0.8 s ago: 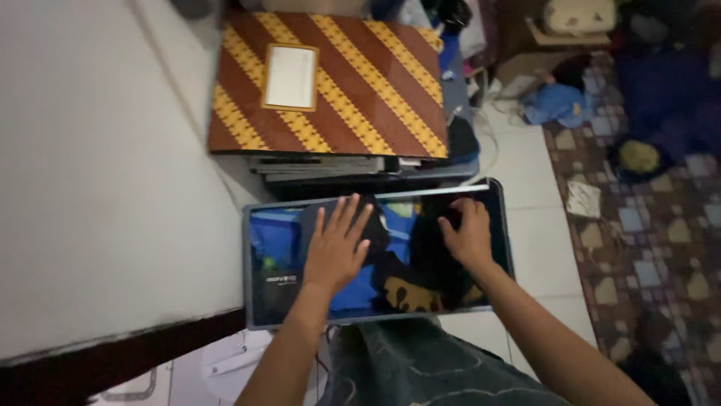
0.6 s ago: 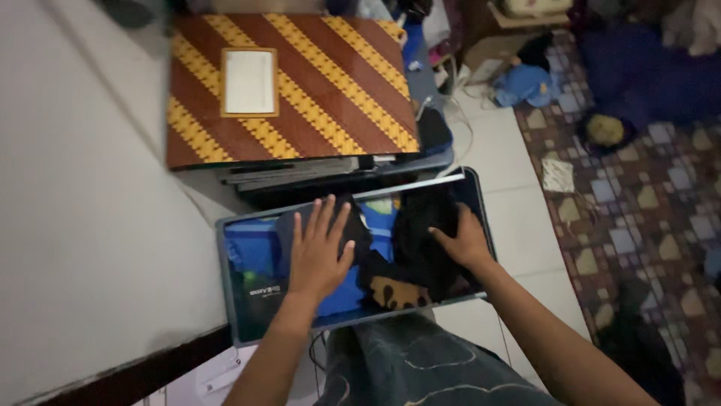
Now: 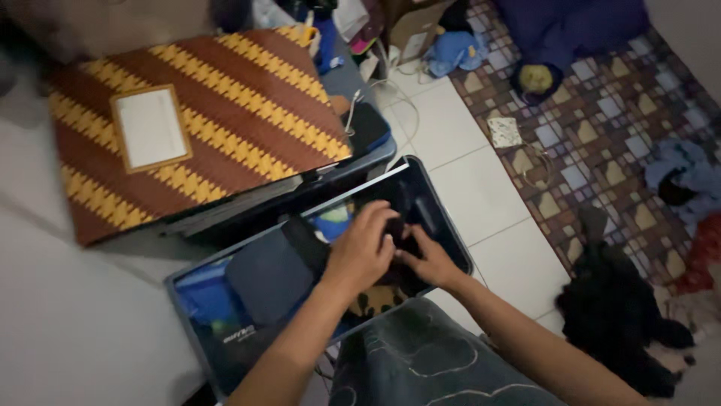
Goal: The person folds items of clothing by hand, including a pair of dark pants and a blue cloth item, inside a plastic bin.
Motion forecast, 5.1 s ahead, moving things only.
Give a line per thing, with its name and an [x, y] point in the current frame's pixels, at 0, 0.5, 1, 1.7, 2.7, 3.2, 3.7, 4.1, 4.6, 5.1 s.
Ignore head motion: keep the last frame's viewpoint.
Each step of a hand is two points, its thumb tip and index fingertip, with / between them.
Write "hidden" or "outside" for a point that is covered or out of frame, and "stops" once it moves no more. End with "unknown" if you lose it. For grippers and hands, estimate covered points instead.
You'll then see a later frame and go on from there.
blue cloth underwear: hidden hidden [376, 208] [423, 209] [422, 261] [394, 247] [421, 244] [423, 278] [428, 285] [443, 262]
black garment: [397, 255] [409, 246] [414, 231] [405, 234] stops
left hand: [387, 242]/[390, 216] [400, 229]/[393, 200] [390, 233]/[379, 209] [400, 222]/[405, 181] [420, 264]/[416, 252] [394, 249]/[394, 235] [375, 239]/[378, 216] [370, 284]/[370, 274] [374, 284]/[373, 270] [398, 260]/[387, 225]
right hand: [401, 255]/[405, 235] [416, 234]/[414, 210] [385, 215]/[386, 194] [445, 224]/[442, 209] [424, 273]/[431, 241] [411, 296]/[423, 244] [490, 266]/[480, 246] [500, 299]/[484, 277] [509, 309]/[490, 291] [528, 285]/[509, 266]

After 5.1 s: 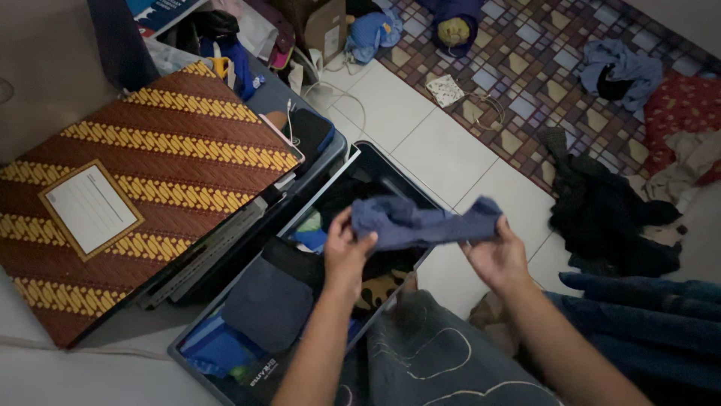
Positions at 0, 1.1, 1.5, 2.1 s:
blue cloth underwear: [419, 223] [421, 231] [418, 154] [397, 235]
left hand: [375, 237]/[355, 209] [370, 272]/[373, 256] [331, 152]/[327, 142] [334, 250]/[340, 241]
right hand: [505, 214]/[483, 204] [484, 268]/[475, 245] [500, 140]/[496, 120] [476, 253]/[472, 246]

